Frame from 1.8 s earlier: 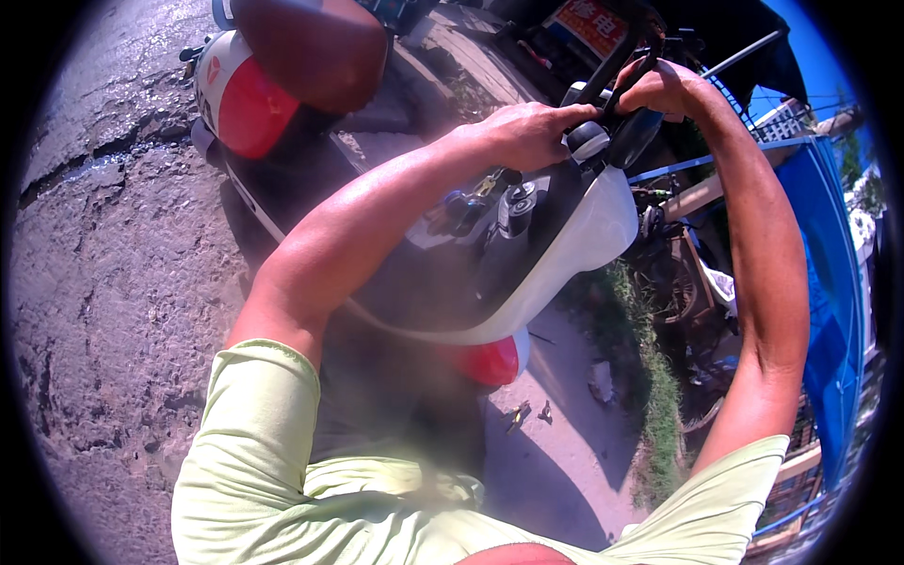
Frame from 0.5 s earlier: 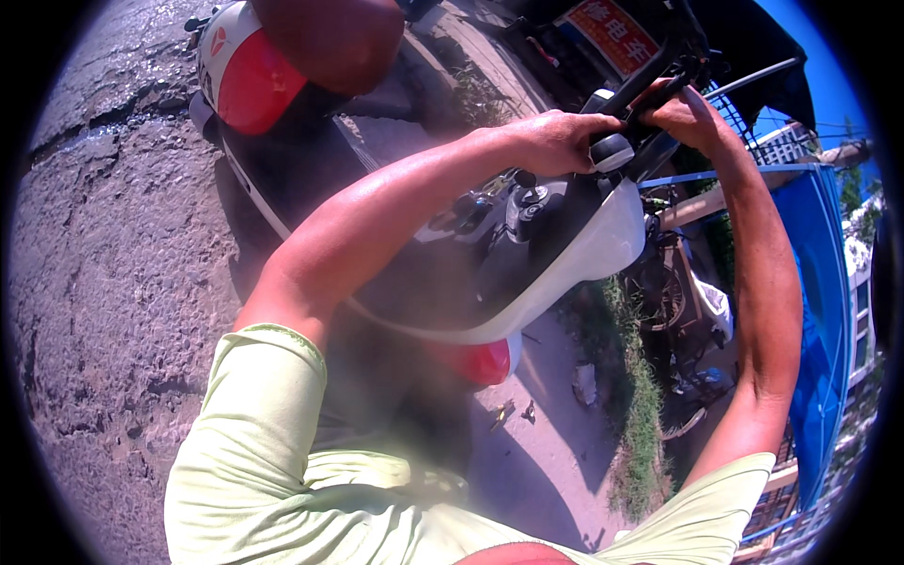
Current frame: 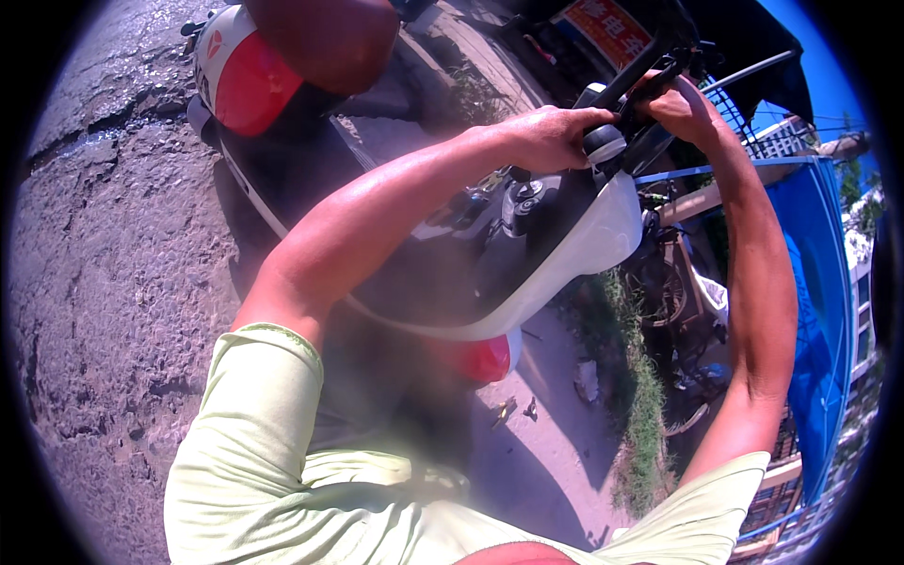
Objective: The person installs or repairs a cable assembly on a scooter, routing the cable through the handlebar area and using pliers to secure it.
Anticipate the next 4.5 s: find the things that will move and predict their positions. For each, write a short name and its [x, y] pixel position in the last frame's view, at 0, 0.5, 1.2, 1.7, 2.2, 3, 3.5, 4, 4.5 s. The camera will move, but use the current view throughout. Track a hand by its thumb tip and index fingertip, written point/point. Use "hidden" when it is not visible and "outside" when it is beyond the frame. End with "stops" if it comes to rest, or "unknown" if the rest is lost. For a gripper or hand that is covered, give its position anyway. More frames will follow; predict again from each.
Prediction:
black scooter cable bundle: [644, 89] [645, 90] [641, 84] [645, 86] [652, 89] [654, 87] [629, 75] [637, 72] [656, 77]
left hand: [589, 164]/[617, 116] [586, 163]/[612, 118] [587, 165]/[608, 119] [587, 142]/[600, 116] [625, 110]/[629, 92] [625, 109]/[617, 91] [616, 98]/[615, 73] [618, 92]/[619, 66] [615, 107]/[611, 68]
right hand: [640, 105]/[633, 97] [629, 110]/[630, 100] [638, 96]/[638, 93] [641, 97]/[639, 94] [648, 100]/[645, 94] [636, 77]/[636, 71] [615, 70]/[622, 60] [619, 76]/[629, 64] [632, 91]/[626, 76]

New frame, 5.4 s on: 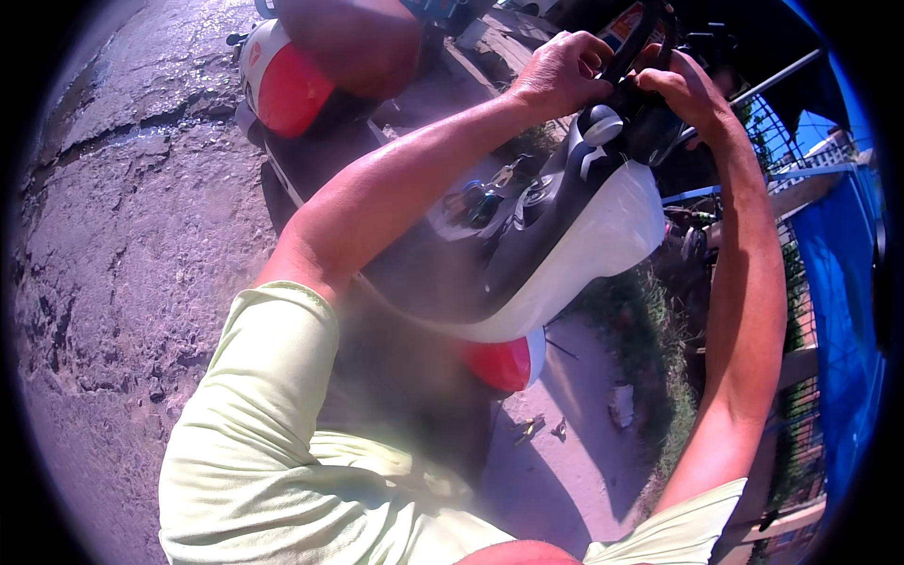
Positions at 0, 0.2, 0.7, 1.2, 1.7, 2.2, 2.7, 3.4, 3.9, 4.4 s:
black scooter cable bundle: [661, 56] [660, 54] [659, 47] [650, 57] [620, 58] [614, 52] [649, 71] [667, 88] [679, 101] [676, 92]
left hand: [612, 92]/[608, 58] [620, 97]/[625, 71] [623, 97]/[618, 75] [613, 97]/[603, 85] [583, 83]/[596, 74] [565, 83]/[599, 78] [608, 72]/[609, 57] [630, 115]/[641, 95] [640, 125]/[647, 104] [629, 114]/[638, 98]
right hand: [634, 65]/[636, 70] [637, 67]/[637, 70] [645, 55]/[634, 62] [632, 74]/[635, 74] [619, 62]/[628, 54] [625, 72]/[635, 61] [633, 78]/[647, 70] [644, 108]/[645, 97] [656, 118]/[661, 110] [657, 118]/[659, 110]

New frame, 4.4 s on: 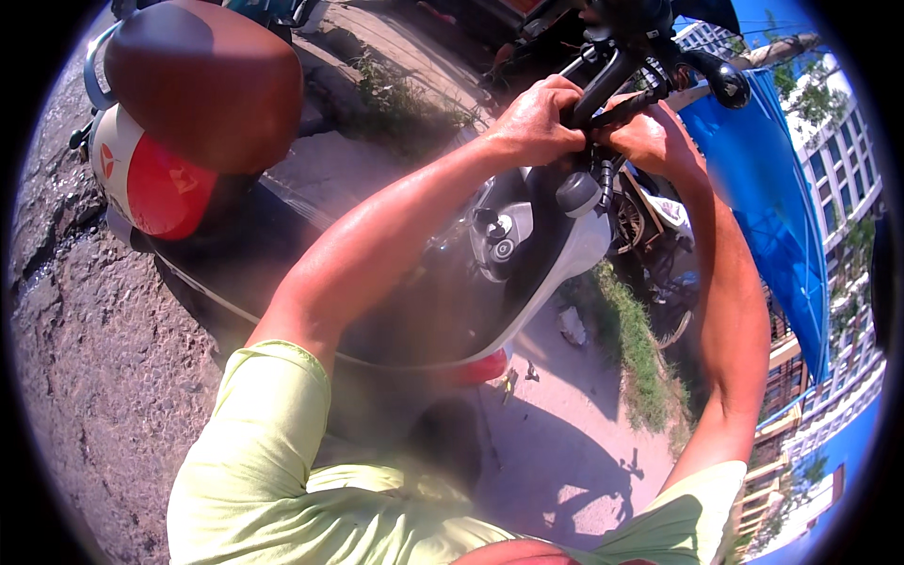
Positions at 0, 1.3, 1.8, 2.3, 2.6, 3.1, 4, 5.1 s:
black scooter cable bundle: [626, 109] [619, 111] [632, 123] [616, 106] [614, 102] [615, 100] [602, 95] [595, 96]
left hand: [581, 140]/[584, 116] [583, 147]/[580, 118] [587, 153]/[583, 130] [579, 118]/[582, 123] [562, 114]/[580, 104] [574, 116]/[583, 103] [570, 141]/[570, 105] [577, 132]/[563, 107]
right hand: [605, 136]/[603, 122] [602, 134]/[603, 123] [616, 137]/[613, 127] [610, 115]/[612, 135] [603, 105]/[604, 124] [591, 116]/[595, 124] [583, 114]/[586, 114] [590, 122]/[592, 106]

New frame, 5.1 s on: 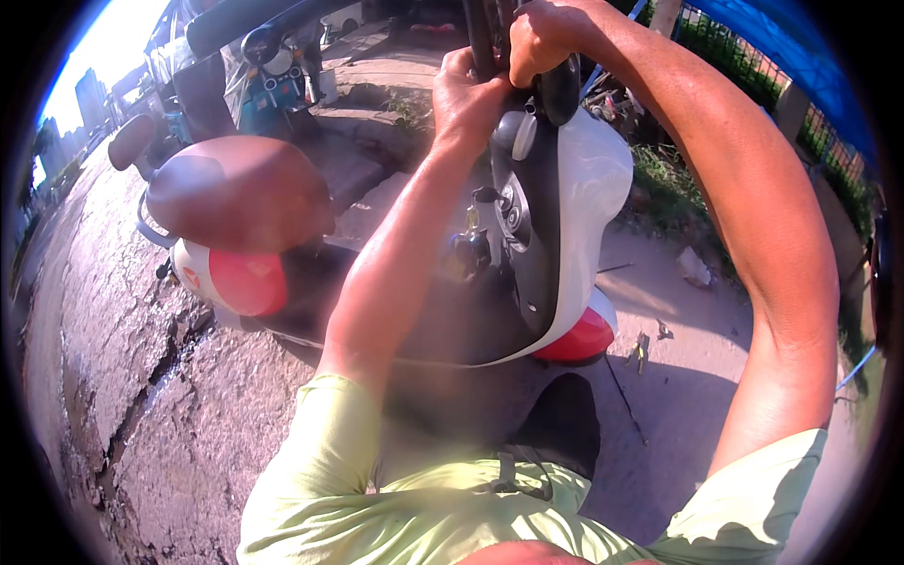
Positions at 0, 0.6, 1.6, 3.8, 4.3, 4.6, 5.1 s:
black scooter cable bundle: [508, 34] [500, 19] [498, 28] [475, 20] [470, 22] [475, 19] [481, 36]
left hand: [518, 75]/[497, 62] [504, 76]/[495, 54] [499, 83]/[492, 60] [468, 61]/[468, 46] [466, 59]/[471, 49] [474, 58]/[480, 47] [489, 71]/[461, 54]
right hand: [515, 59]/[515, 44] [521, 50]/[523, 40] [490, 48]/[496, 29] [474, 46]/[479, 22] [475, 52]/[484, 43] [481, 57]/[491, 48] [490, 47]/[499, 23]

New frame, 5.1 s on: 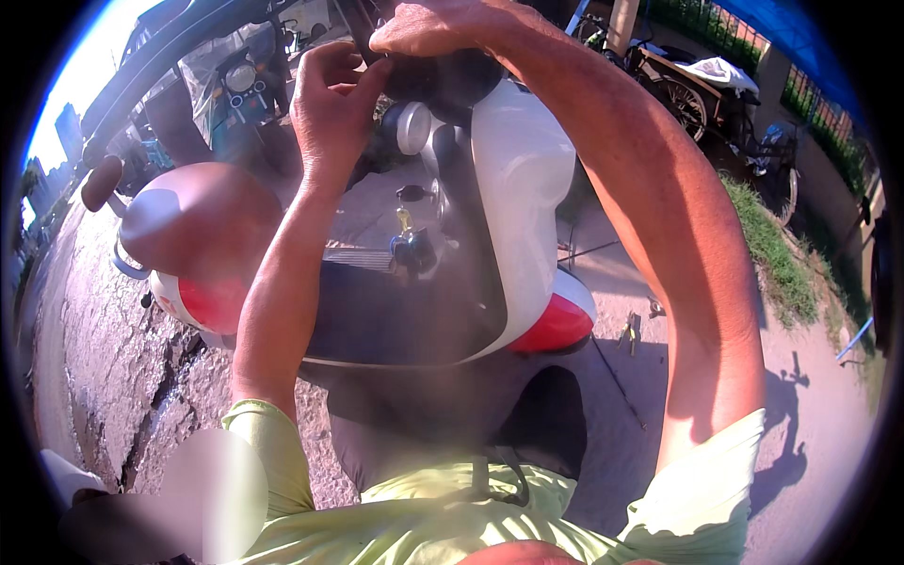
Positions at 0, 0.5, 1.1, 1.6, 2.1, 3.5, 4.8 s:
black scooter cable bundle: [379, 28] [386, 11] [417, 14] [425, 14] [418, 19] [433, 7] [405, 18]
left hand: [392, 63]/[364, 51] [411, 88]/[399, 56] [392, 127]/[393, 107] [387, 125]/[407, 81] [397, 85]/[407, 72] [432, 61]/[421, 40] [416, 53]/[404, 48]
right hand: [384, 38]/[400, 10] [401, 15]/[415, 18] [419, 40]/[418, 33] [436, 38]/[451, 19] [429, 53]/[434, 33] [451, 35]/[455, 19] [418, 45]/[417, 33]

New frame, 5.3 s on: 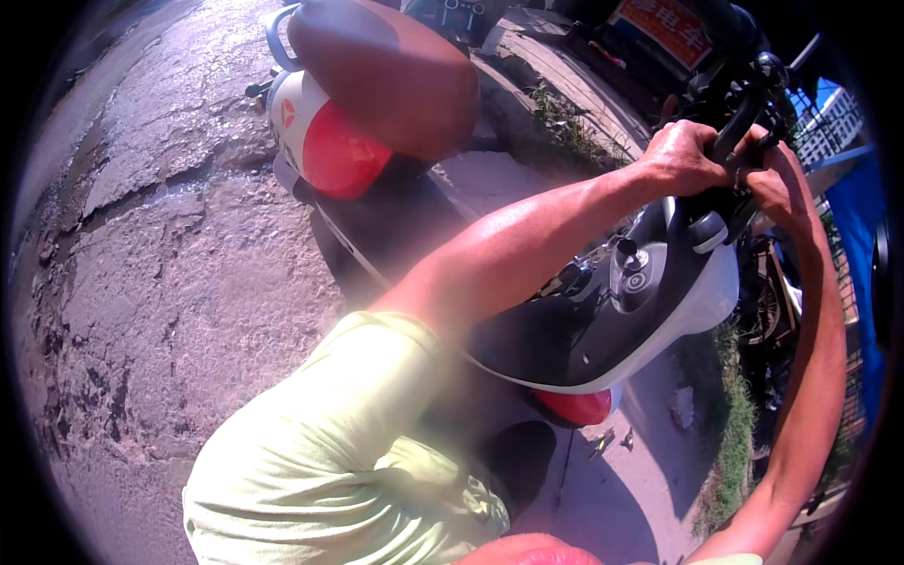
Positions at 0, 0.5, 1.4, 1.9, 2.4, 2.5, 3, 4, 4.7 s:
black scooter cable bundle: [757, 150] [743, 142] [718, 122] [731, 131] [736, 123] [737, 121] [750, 131] [759, 131] [749, 122]
left hand: [724, 177]/[717, 152] [717, 172]/[711, 152] [710, 167]/[708, 146] [699, 164]/[689, 140] [706, 158]/[707, 127] [703, 153]/[709, 127] [704, 164]/[708, 136] [697, 180]/[695, 128] [703, 177]/[703, 149]
right hand: [743, 160]/[741, 149] [744, 152]/[737, 139] [722, 149]/[718, 120] [713, 148]/[715, 135] [716, 129]/[717, 120] [719, 131]/[719, 120] [737, 137]/[725, 122] [726, 134]/[715, 129] [726, 132]/[719, 139]

